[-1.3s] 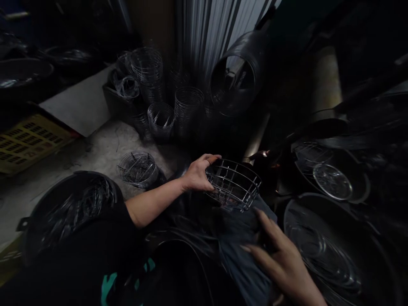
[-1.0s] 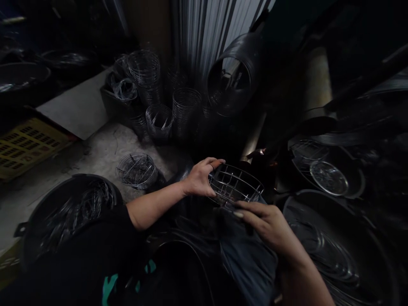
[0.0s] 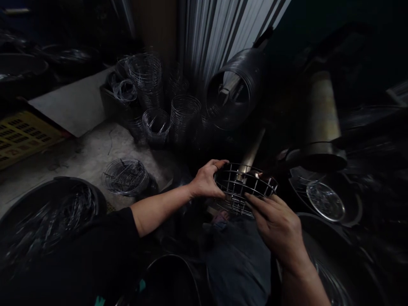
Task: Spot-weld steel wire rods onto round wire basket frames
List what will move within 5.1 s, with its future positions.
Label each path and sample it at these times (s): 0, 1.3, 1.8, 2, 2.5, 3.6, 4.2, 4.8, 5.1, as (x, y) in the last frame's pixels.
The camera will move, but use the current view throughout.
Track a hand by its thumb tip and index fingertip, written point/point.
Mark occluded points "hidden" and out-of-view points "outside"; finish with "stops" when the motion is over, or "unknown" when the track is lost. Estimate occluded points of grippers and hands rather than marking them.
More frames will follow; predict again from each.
round wire basket frame: (245, 187) (245, 174) (225, 209) (229, 206) (242, 197) (250, 180) (250, 178) (248, 176) (248, 174)
left hand: (232, 199)/(231, 163) (228, 190)/(220, 155) (210, 218)/(219, 180) (217, 214)/(223, 177) (228, 208)/(233, 171) unknown
right hand: (253, 202)/(243, 195) (236, 233)/(239, 212) (222, 225)/(214, 226) (229, 227)/(225, 212) (245, 217)/(237, 206) (252, 188)/(249, 182) (248, 233)/(248, 222) (258, 250)/(258, 240) (261, 251)/(263, 246)

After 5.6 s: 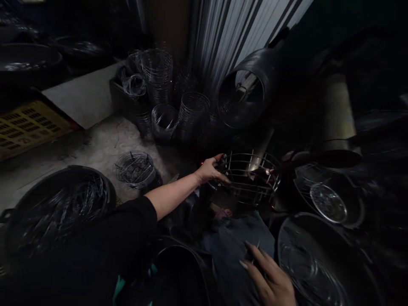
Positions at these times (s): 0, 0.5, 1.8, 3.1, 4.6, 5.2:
round wire basket frame: (251, 178) (237, 198) (257, 181) (254, 175) (260, 183) (258, 170)
left hand: (230, 185)/(229, 157) (220, 209)/(230, 170) (241, 193)/(245, 157) (234, 186)/(228, 155) (246, 190)/(250, 157) (250, 176)/(251, 144)

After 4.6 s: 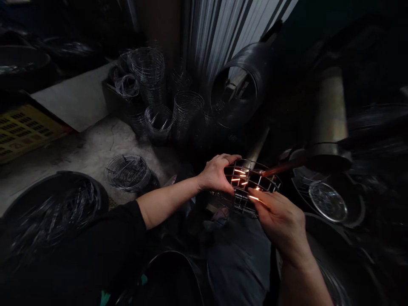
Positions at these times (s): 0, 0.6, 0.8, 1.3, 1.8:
round wire basket frame: (252, 185) (251, 171) (253, 170) (236, 196) (247, 201)
left hand: (238, 193)/(243, 158) (243, 178)/(244, 144) (240, 181)/(236, 140) (220, 209)/(228, 166) (237, 211)/(243, 170)
right hand: (254, 195)/(248, 189) (268, 198)/(273, 185) (246, 215)/(255, 193) (230, 222)/(222, 216) (245, 215)/(235, 205)

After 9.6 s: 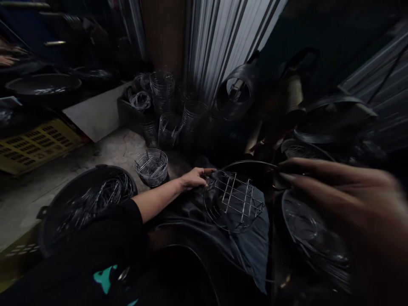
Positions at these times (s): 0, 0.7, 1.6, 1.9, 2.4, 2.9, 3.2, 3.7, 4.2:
bunch of steel wire rings: hidden (234, 205) (233, 205) (232, 205) (234, 205) (233, 204) (234, 203) (228, 194) (235, 203)
left hand: (209, 187)/(217, 171) (220, 178)/(226, 164) (205, 200)/(224, 171) (211, 182)/(223, 167) (223, 178)/(235, 163) (210, 190)/(234, 169) (210, 188)/(225, 160) (235, 243)/(252, 249) (218, 178)/(225, 165)

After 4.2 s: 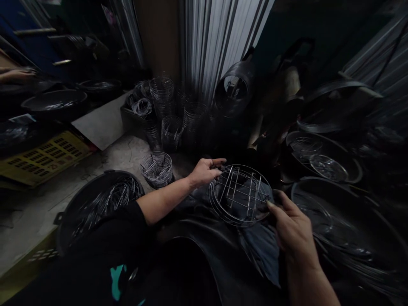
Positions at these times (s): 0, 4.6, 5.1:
bunch of short steel rods: hidden outside (335, 242)
right hand: (265, 200)/(268, 190) outside (321, 235)/(319, 234)

